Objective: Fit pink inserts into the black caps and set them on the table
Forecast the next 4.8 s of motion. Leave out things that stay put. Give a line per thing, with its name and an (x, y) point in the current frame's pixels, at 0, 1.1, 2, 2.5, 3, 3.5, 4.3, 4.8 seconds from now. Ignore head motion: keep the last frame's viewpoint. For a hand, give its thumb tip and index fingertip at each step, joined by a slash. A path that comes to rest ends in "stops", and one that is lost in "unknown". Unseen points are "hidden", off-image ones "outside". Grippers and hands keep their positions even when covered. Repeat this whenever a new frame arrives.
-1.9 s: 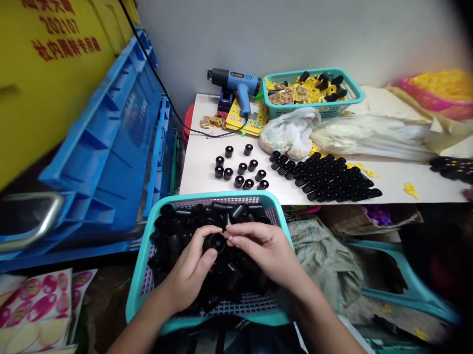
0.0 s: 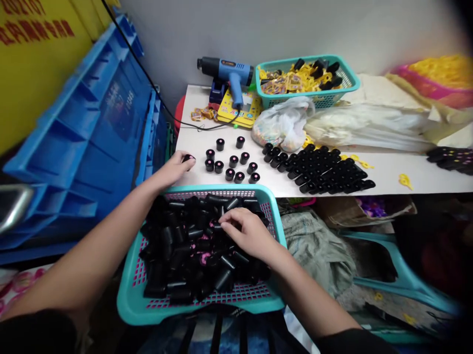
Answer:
black plastic cap: hidden hidden hidden hidden hidden hidden (199, 225) (206, 238)
left hand: (197, 161)/(193, 157) (172, 228)/(186, 227) (198, 223)/(205, 221) (191, 218)/(204, 212) (196, 225)/(197, 224) (214, 208)/(214, 206) (201, 230)/(206, 221) (205, 233)/(212, 235)
right hand: (224, 224)/(220, 224) (200, 276)/(200, 260) (197, 246)/(191, 242) (206, 232)/(203, 223) (196, 227)/(195, 229) (225, 197)/(226, 190) (210, 221)/(207, 220) (205, 238)/(213, 225)

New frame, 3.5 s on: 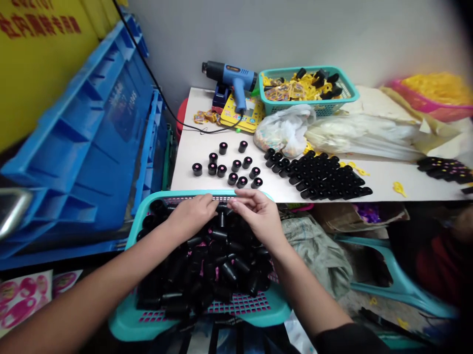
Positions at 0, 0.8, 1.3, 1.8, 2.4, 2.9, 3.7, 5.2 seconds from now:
black plastic cap: hidden (207, 232) (215, 247) (210, 257) (276, 179) (259, 176) hidden hidden
bunch of black caps with pink inserts: (234, 166) (234, 166) (234, 166) (234, 166) (234, 166) (237, 168) (225, 156) (227, 154)
left hand: (220, 214)/(220, 212) (209, 238)/(213, 228) (214, 242)/(220, 243) (207, 247)/(217, 253) (199, 208)/(197, 228) (201, 208)/(196, 229) (195, 202)/(195, 209) (225, 208)/(232, 203)
right hand: (234, 204)/(234, 196) (220, 229)/(216, 228) (216, 247)/(222, 233) (218, 260)/(218, 239) (272, 184)/(273, 173) (243, 187)/(264, 158) (228, 164)/(243, 136) (254, 213)/(251, 208)

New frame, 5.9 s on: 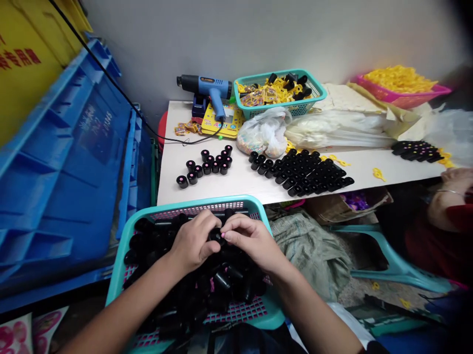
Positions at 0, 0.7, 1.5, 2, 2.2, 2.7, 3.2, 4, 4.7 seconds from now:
black plastic cap: (216, 236) (217, 248) (210, 253) (237, 174) (238, 171) (231, 170) stops
black plastic cap: hidden hidden hidden hidden hidden hidden (217, 229) (217, 241) (217, 253)
handful of pink inserts: hidden hidden hidden (176, 242) (181, 244) (195, 241) (198, 242) (204, 245) hidden
left hand: (217, 248)/(219, 232) (235, 259)/(215, 240) (229, 271)/(210, 238) (175, 221)/(182, 230) (181, 222)/(190, 224) (188, 215)/(213, 213) (224, 231)/(223, 223) (225, 252)/(225, 237) (216, 257)/(226, 244)
right hand: (223, 235)/(221, 235) (215, 251)/(213, 230) (214, 259)/(200, 232) (233, 182)/(231, 173) (234, 179)/(233, 169) (213, 220)/(210, 219) (247, 204)/(245, 204) (231, 240)/(230, 235) (217, 257)/(211, 230)

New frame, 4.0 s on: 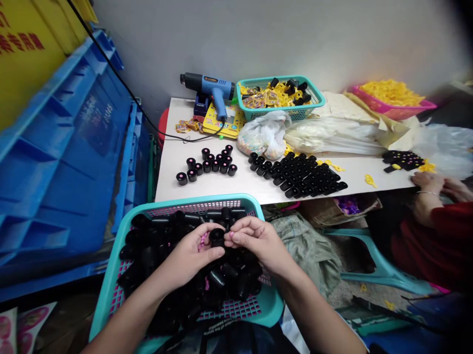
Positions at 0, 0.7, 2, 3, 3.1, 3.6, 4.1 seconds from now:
black plastic cap: (217, 237) (217, 248) (221, 225) (237, 175) stops
left hand: (225, 248)/(225, 233) (216, 252)/(226, 240) (218, 237)/(215, 210) (198, 215)/(219, 211) (201, 216)/(218, 213) (227, 247)/(232, 240) (219, 255)/(223, 242)
right hand: (232, 236)/(231, 231) (218, 251)/(212, 226) (221, 228)/(216, 213) (208, 231)/(205, 230) (214, 231)/(211, 231) (250, 228)/(248, 224) (234, 250)/(236, 247)

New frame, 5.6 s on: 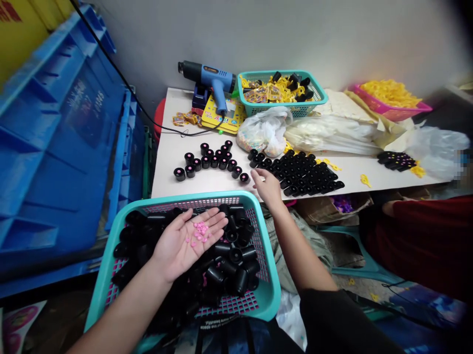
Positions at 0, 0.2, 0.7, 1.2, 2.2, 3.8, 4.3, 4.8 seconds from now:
black plastic cap: hidden hidden hidden (245, 219) (235, 243) (227, 176) stops
handful of pink inserts: (200, 232) (206, 234) hidden hidden hidden hidden (215, 205) (203, 234)
left hand: (198, 211)/(217, 209) (202, 211)/(223, 211) (223, 218)/(228, 231) (248, 227)/(246, 213) (246, 251)/(236, 233) (238, 172)/(229, 180) (218, 184)/(232, 188) (202, 212)/(223, 208)
right hand: (253, 172)/(252, 172) (223, 221)/(219, 220) (242, 212)/(238, 211) (261, 215)/(258, 215) (243, 246)/(229, 224) unknown

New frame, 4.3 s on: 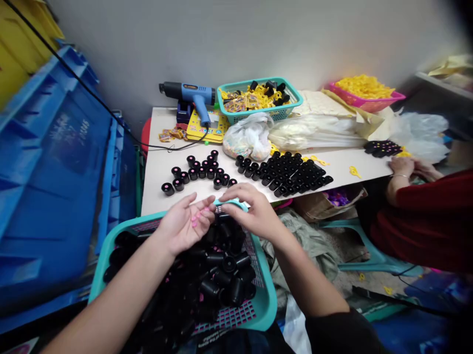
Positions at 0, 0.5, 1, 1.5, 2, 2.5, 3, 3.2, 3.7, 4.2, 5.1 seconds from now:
black plastic cap: hidden hidden hidden hidden hidden (206, 222) (201, 248) (202, 249) (208, 257) (198, 243) (207, 184)
handful of pink inserts: (197, 217) (187, 249) (182, 249) (186, 251) (187, 255) (189, 260) (191, 265) (191, 267) (188, 267) (184, 267) (184, 250)
left hand: (200, 196)/(212, 198) (184, 226)/(206, 220) (180, 232)/(192, 221) (184, 232)/(196, 222) (215, 235)/(217, 236) (214, 230)/(216, 224) (193, 241)/(195, 267) (193, 242)/(195, 265) (199, 248)/(200, 270) (189, 237)/(191, 262) (177, 228)/(199, 220)
right hand: (224, 206)/(220, 202) (195, 248)/(194, 242) (210, 237)/(211, 239) (207, 245)/(209, 250) (243, 228)/(247, 223) (246, 236)/(248, 229) (207, 254)/(202, 249) (202, 258)/(202, 249) (202, 266)/(189, 250) (188, 269)/(180, 234) (189, 234)/(190, 233)

